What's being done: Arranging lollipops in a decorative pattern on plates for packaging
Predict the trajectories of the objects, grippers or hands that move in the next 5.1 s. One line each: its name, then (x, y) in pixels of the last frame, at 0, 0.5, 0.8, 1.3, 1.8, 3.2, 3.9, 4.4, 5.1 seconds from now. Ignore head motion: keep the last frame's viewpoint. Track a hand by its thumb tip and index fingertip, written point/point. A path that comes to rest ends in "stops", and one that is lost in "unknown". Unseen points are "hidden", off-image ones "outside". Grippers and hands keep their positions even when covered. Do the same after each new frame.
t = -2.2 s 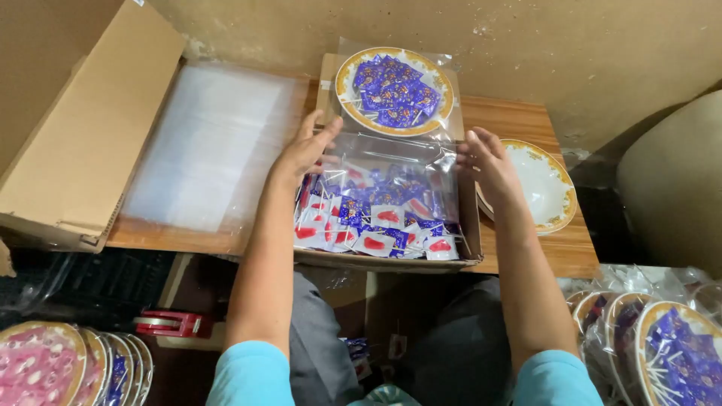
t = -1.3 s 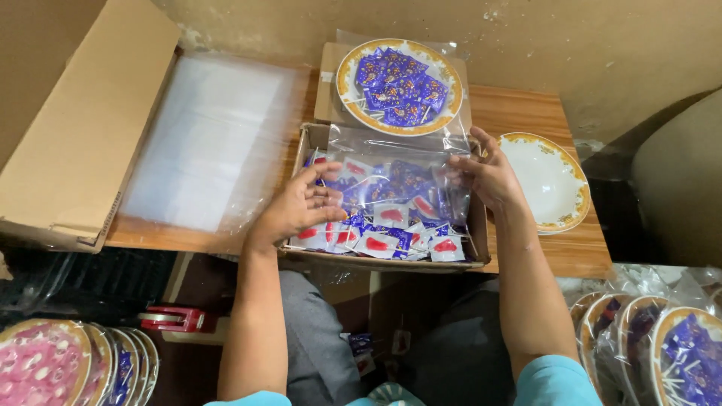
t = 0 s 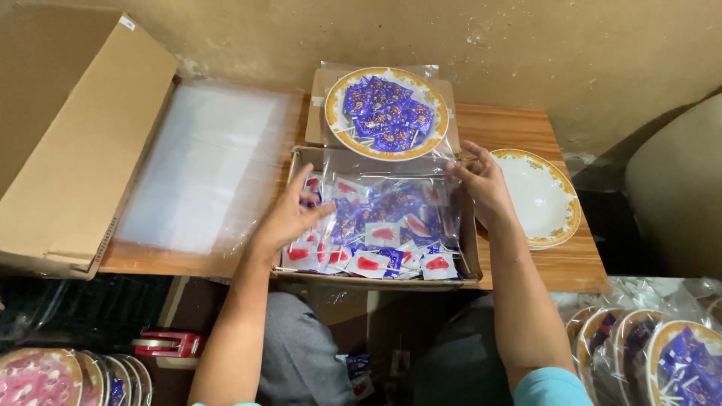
gold-rimmed plate full of purple lollipops: (387, 113) (391, 115) (391, 118) (411, 112) (435, 168) outside outside outside outside
clear plastic bag: (387, 167) (387, 163) (390, 164) (408, 119) (434, 165) outside outside outside outside
left hand: (334, 208)/(307, 164) (348, 110)/(343, 109) (346, 115)/(338, 114) (355, 111)/(352, 104) (375, 148)/(379, 137) outside outside outside outside
right hand: (446, 166)/(465, 144) (441, 144)/(457, 124) (478, 132)/(487, 116) (434, 145)/(404, 150) (519, 158)/(476, 133) outside outside outside outside

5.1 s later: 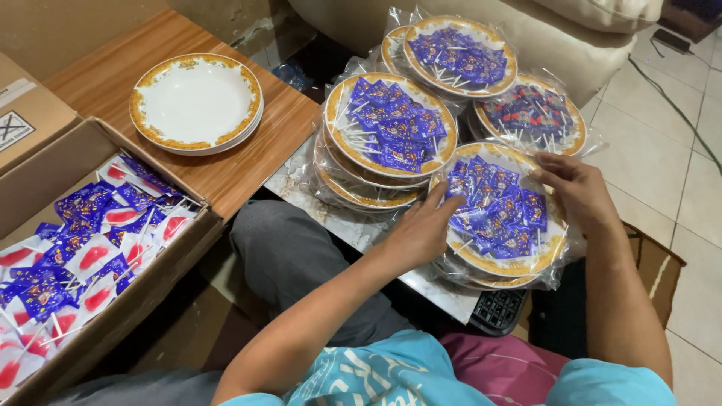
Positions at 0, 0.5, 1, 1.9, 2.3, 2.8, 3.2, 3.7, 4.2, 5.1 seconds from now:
clear plastic bag: (502, 212) (495, 198) (495, 198) (495, 198) hidden hidden hidden hidden hidden hidden
white gold-rimmed plate: (196, 101) (196, 101) (200, 100) (167, 60) outside outside outside outside stops
left hand: (431, 231)/(464, 199) (317, 79)/(310, 65) (175, 90)/(159, 86) (125, 90)/(101, 61) outside outside outside outside outside outside
right hand: (536, 174)/(535, 158) (458, 49)/(454, 36) (232, 39)/(239, 32) (224, 49)/(231, 36) (41, 41)/(36, 3) (39, 116)/(34, 92) outside outside outside outside

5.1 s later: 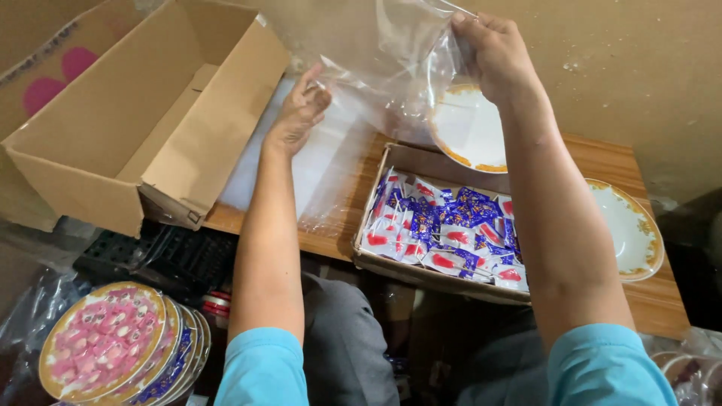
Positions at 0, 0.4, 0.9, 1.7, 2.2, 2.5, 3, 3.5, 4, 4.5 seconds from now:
white gold-rimmed plate: (476, 127) (476, 127) (476, 127) (476, 127) (476, 127) (476, 127) (476, 127) (485, 135) (531, 220) (495, 202)
clear plastic bag: (384, 62) (471, 107) (475, 125) (480, 128) (483, 122) (483, 124) (481, 123) (482, 113) (485, 114) (485, 140)
left hand: (327, 92)/(321, 67) (417, 102)/(417, 103) (447, 163)/(412, 109) (444, 137)/(435, 127) (434, 139)/(428, 122) (410, 133)/(409, 121) (421, 135)/(444, 131) (425, 132)/(428, 107) (428, 136)/(431, 112) (444, 160)/(450, 137)
right hand: (456, 17)/(463, 39) (607, 77)/(551, 99) (534, 137)/(566, 126) (533, 142)/(537, 139) (541, 156)/(550, 137) (546, 162)/(563, 135) (571, 144)/(577, 141) (515, 160)/(524, 165) (577, 197)/(578, 163) (549, 185)/(557, 153)

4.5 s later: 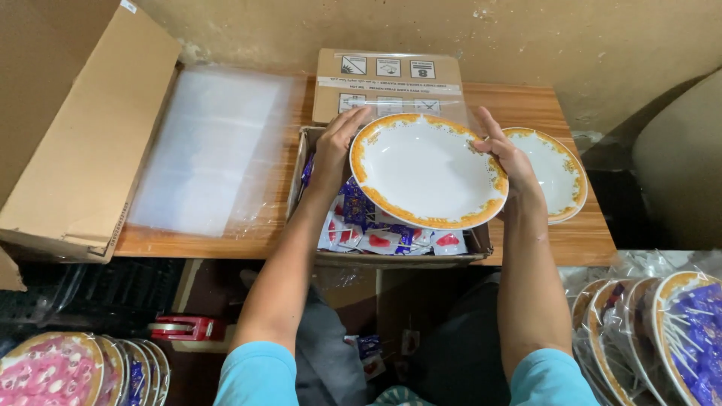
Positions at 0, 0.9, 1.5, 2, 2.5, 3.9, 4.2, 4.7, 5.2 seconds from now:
white gold-rimmed plate: (429, 171) (417, 128) (396, 89) stops
clear plastic bag: (406, 108) (398, 96) (394, 79) (395, 82) hidden hidden hidden hidden hidden
purple-wrapped lollipop: hidden hidden hidden hidden hidden (421, 167) (434, 151) (431, 145) (430, 135)
left hand: (370, 136)/(371, 111) (351, 126)/(347, 114) (342, 98)/(337, 76) (354, 182)/(348, 145) (364, 209)/(368, 177) (384, 173)/(392, 164) (388, 181)/(393, 174) (385, 193)/(388, 191) (361, 197)/(361, 191)
right hand: (480, 143)/(483, 108) (472, 135)/(481, 114) (449, 94)/(455, 85) (443, 172)/(448, 147) (413, 230)/(415, 181) (420, 186)/(429, 185) (429, 171)/(432, 174) (432, 171)/(433, 168) (437, 159)/(438, 148)

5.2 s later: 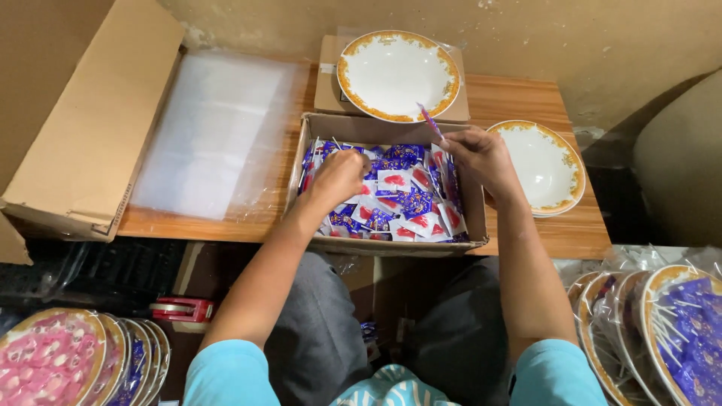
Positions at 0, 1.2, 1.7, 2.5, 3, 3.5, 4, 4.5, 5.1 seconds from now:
purple-wrapped lollipop: (431, 123) (410, 69) stops
purple-wrapped lollipop: (368, 165) (383, 74) stops
purple-wrapped lollipop: hidden hidden (339, 183) (346, 168) (373, 87) (394, 90) (390, 79) stops
purple-wrapped lollipop: hidden hidden hidden (438, 180) (432, 95) (437, 60) (405, 70) stops
left hand: (361, 184)/(362, 178) (382, 92)/(378, 86) (333, 158)/(340, 157) (333, 138)/(334, 147) (348, 104)/(345, 102) (377, 100)/(381, 98) (393, 88)/(387, 86) (346, 140)/(350, 143) (356, 167)/(355, 167)
right hand: (438, 147)/(439, 137) (410, 90)/(421, 88) (426, 163)/(424, 158) (446, 176)/(449, 172) (453, 110)/(457, 110) (462, 77)/(461, 80) (422, 90)/(426, 90) (435, 164)/(437, 161) (430, 192)/(437, 186)

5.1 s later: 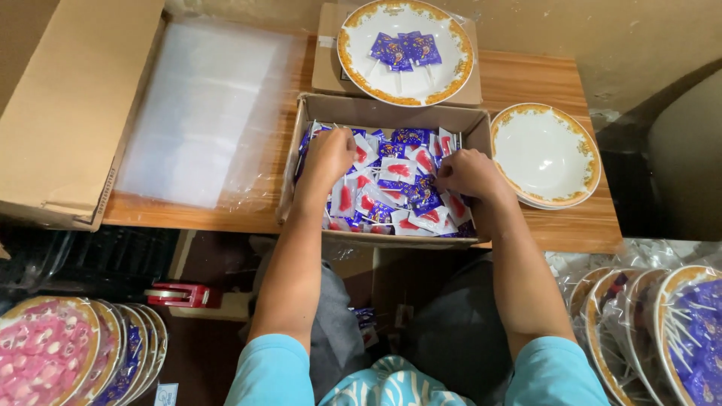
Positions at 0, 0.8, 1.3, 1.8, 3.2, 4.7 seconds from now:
purple-wrapped lollipop: (361, 151) (359, 142) (362, 104) (389, 72) (383, 46) (383, 46)
purple-wrapped lollipop: (424, 189) (433, 169) (409, 77) (429, 41) (412, 51) (412, 51)
purple-wrapped lollipop: hidden hidden hidden hidden (342, 146) (347, 107)
purple-wrapped lollipop: hidden hidden hidden hidden (420, 156) (428, 115)
left hand: (354, 158)/(354, 158) (338, 159)/(339, 155) (347, 134)/(349, 130) (374, 95)/(376, 91) (330, 169)/(331, 160) (322, 132)/(325, 130)
right hand: (433, 186)/(440, 178) (463, 170)/(467, 170) (438, 95)/(441, 96) (454, 59)/(457, 62) (431, 178)/(437, 175) (463, 114)/(470, 117)

